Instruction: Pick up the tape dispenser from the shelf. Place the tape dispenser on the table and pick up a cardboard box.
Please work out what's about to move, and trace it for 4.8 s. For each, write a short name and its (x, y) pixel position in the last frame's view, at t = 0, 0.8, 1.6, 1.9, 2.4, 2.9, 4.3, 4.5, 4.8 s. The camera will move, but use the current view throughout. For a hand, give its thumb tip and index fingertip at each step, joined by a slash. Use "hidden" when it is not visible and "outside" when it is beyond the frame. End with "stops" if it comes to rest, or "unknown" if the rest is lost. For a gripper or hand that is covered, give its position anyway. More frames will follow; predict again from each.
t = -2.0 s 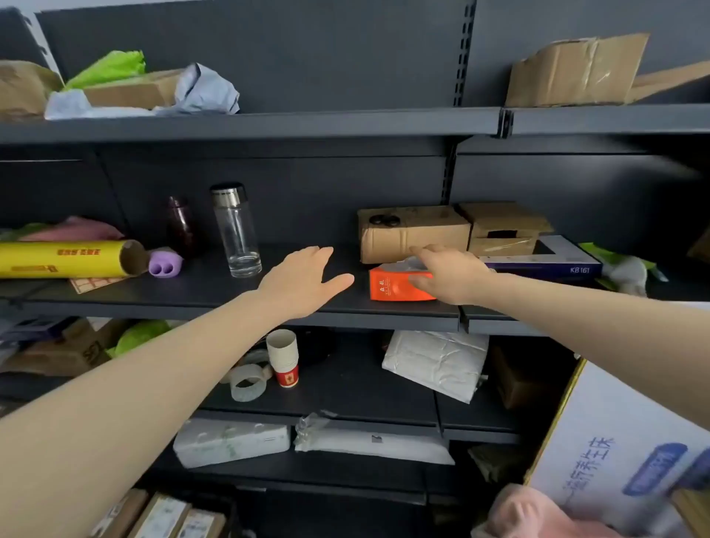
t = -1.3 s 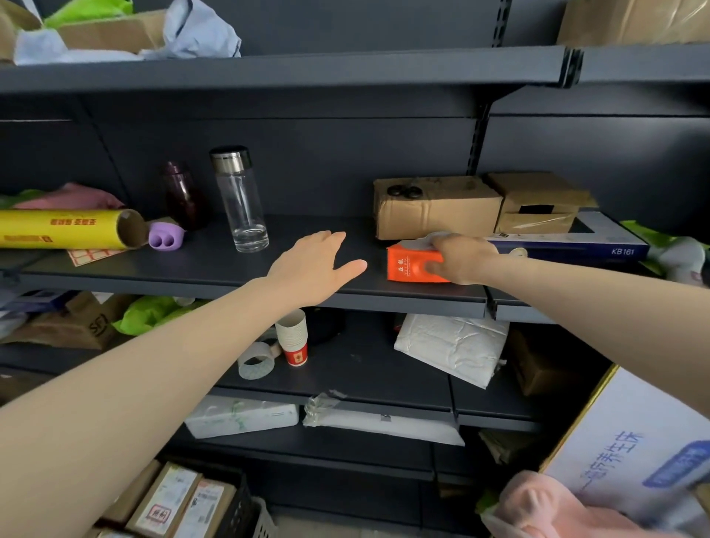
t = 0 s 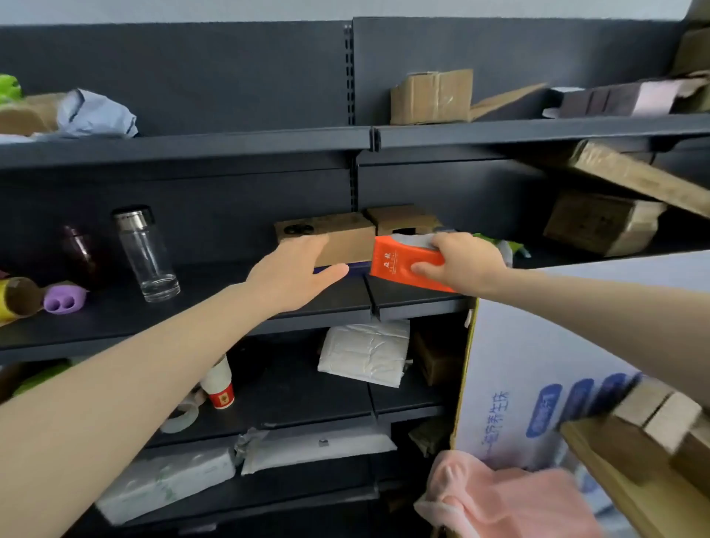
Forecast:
orange tape dispenser: (415, 263) outside hidden hidden hidden hidden outside outside outside
left hand: (346, 265)/(329, 234) (628, 299)/(602, 246) unknown
right hand: (409, 260)/(426, 249) outside unknown

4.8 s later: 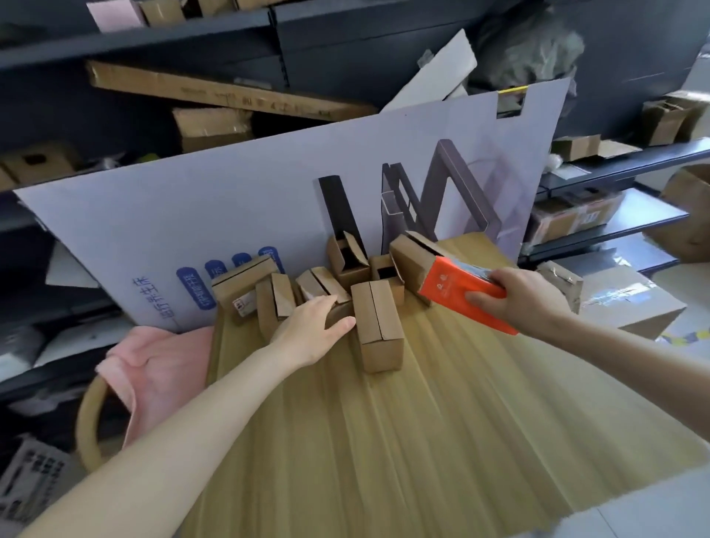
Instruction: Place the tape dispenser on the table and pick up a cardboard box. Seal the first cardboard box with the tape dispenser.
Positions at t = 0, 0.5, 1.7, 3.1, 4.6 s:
orange tape dispenser: (469, 294) (442, 279) (438, 299) (430, 320) (433, 327)
closed oblong cardboard box: (377, 324) (377, 324) (399, 336) (398, 378) (398, 378)
left hand: (351, 314)/(336, 291) (369, 304)/(353, 292) (412, 356)/(381, 315) (389, 298)/(391, 306) (317, 335)/(322, 332)
right hand: (468, 294)/(492, 301) (444, 278)/(460, 282) (438, 296)/(451, 306) (433, 320)/(440, 322) (426, 318)/(446, 328)

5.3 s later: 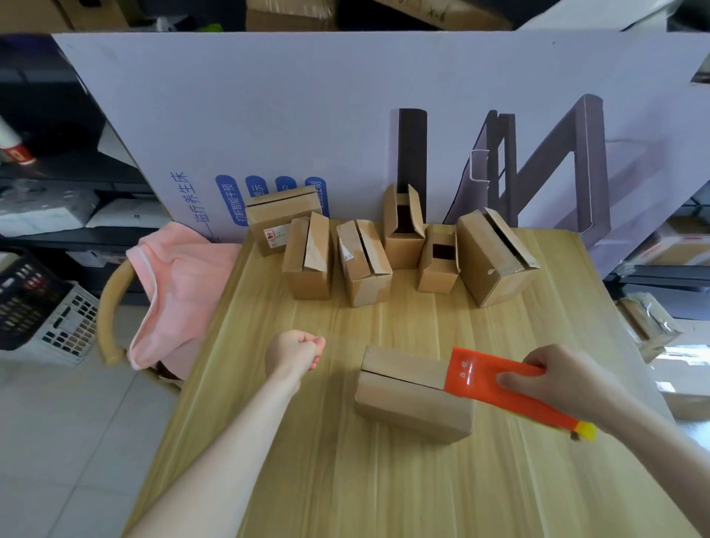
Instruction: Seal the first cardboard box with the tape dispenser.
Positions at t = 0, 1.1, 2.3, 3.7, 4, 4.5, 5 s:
orange tape dispenser: (510, 388) (515, 397) (507, 393) (542, 415) (534, 416) (519, 405) (516, 398)
left hand: (319, 341)/(321, 349) (342, 362)/(343, 369) (344, 356)/(342, 352) (440, 353)/(429, 372) (441, 353)/(430, 372) (441, 354)/(430, 369) (461, 372)/(433, 372)
right hand: (494, 374)/(524, 387) (497, 387)/(524, 394) (487, 377)/(517, 380) (539, 411)/(559, 417) (527, 405)/(549, 416) (497, 382)/(525, 389) (514, 377)/(535, 402)

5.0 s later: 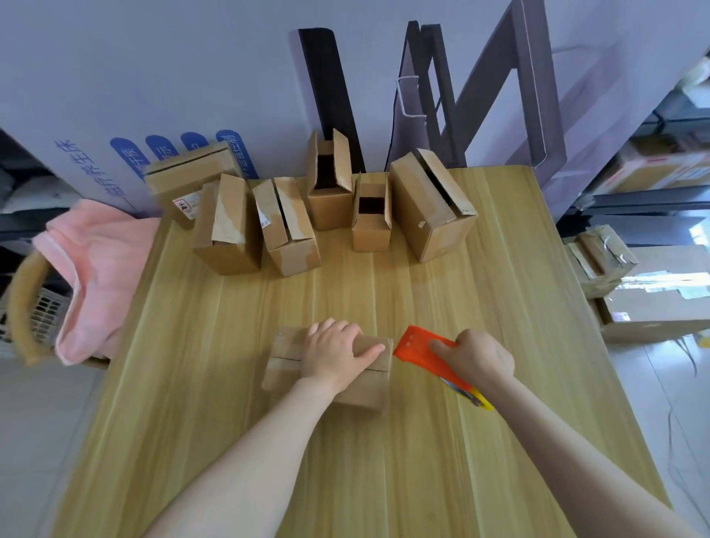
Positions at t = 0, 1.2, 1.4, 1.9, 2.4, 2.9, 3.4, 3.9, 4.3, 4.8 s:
orange tape dispenser: (439, 362) (384, 359) (382, 360) (374, 364) (371, 366) (371, 367) (356, 366) (363, 357) (402, 377) (432, 411)
closed oblong cardboard box: (330, 367) (310, 397) stops
left hand: (380, 342)/(358, 342) (327, 317)/(339, 315) (323, 308)/(330, 313) (317, 307)/(324, 316) (321, 307)/(319, 320) (320, 314)/(317, 325) (310, 313)/(307, 317) (318, 301)/(322, 308) (307, 297)/(323, 301) (314, 308)/(319, 312)
right hand: (437, 340)/(459, 364) (393, 349)/(390, 363) (392, 353)/(388, 365) (385, 356)/(382, 371) (383, 359)/(385, 375) (382, 361)/(383, 374) (364, 362)/(379, 375) (368, 349)/(384, 363) (407, 367)/(424, 385) (435, 399)/(450, 419)

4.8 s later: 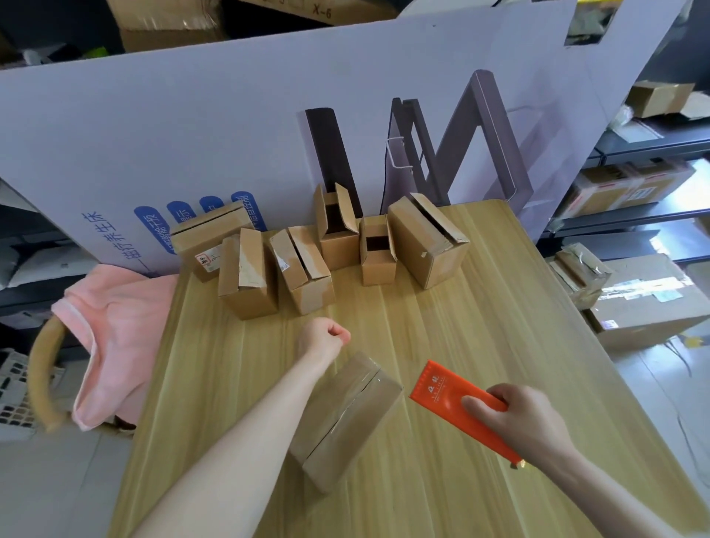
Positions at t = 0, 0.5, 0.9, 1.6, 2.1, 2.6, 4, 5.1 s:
orange tape dispenser: (466, 410) (454, 427) (444, 419) (433, 378) (450, 364) (432, 374) stops
closed oblong cardboard box: (345, 422) (345, 422) (345, 422) (369, 427) (398, 419) (408, 420) stops
left hand: (342, 335)/(349, 338) (351, 343)/(355, 345) (355, 345)/(356, 348) (350, 355)/(354, 379) (346, 364)/(359, 375) (351, 375)/(341, 361) (379, 370)/(370, 317) (355, 376)/(352, 381)
right hand: (466, 399)/(483, 415) (456, 414)/(472, 435) (444, 405)/(461, 424) (437, 368)/(460, 382) (454, 349)/(473, 378) (440, 353)/(440, 386) (447, 347)/(445, 378) (440, 349)/(440, 383)

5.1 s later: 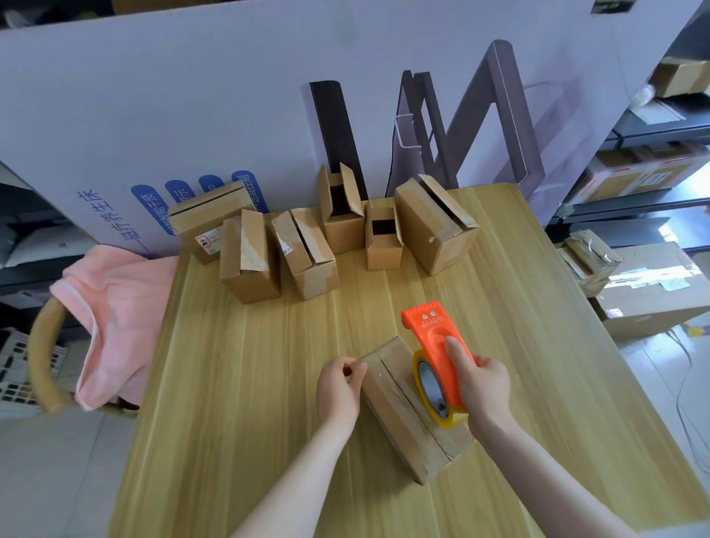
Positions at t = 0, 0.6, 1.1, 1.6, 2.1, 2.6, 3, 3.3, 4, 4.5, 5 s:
orange tape dispenser: (440, 359) (478, 337) (442, 361) (424, 351) (408, 347) (459, 379) (476, 399) (483, 400) (451, 393) (440, 377) (437, 366)
closed oblong cardboard box: (416, 410) (414, 399) (359, 405) (346, 407) (346, 407) (346, 407) (346, 407) (346, 407) (355, 406) (360, 411) (365, 409)
left hand: (360, 362)/(357, 367) (431, 375)/(417, 362) (343, 344)/(341, 334) (372, 303)/(379, 305) (363, 295)/(367, 304) (325, 296)/(332, 300) (339, 316)/(341, 319) (346, 321)/(347, 323) (357, 331)/(336, 326) (353, 343)/(351, 369) (351, 341)/(352, 366)
right hand: (448, 337)/(447, 371) (494, 320)/(484, 354) (449, 350)/(448, 373) (431, 347)/(432, 358) (413, 344)/(421, 357) (464, 373)/(473, 387) (478, 384)/(495, 403) (482, 385)/(503, 406) (449, 377)/(470, 395) (441, 364)/(465, 379) (429, 350)/(444, 360)

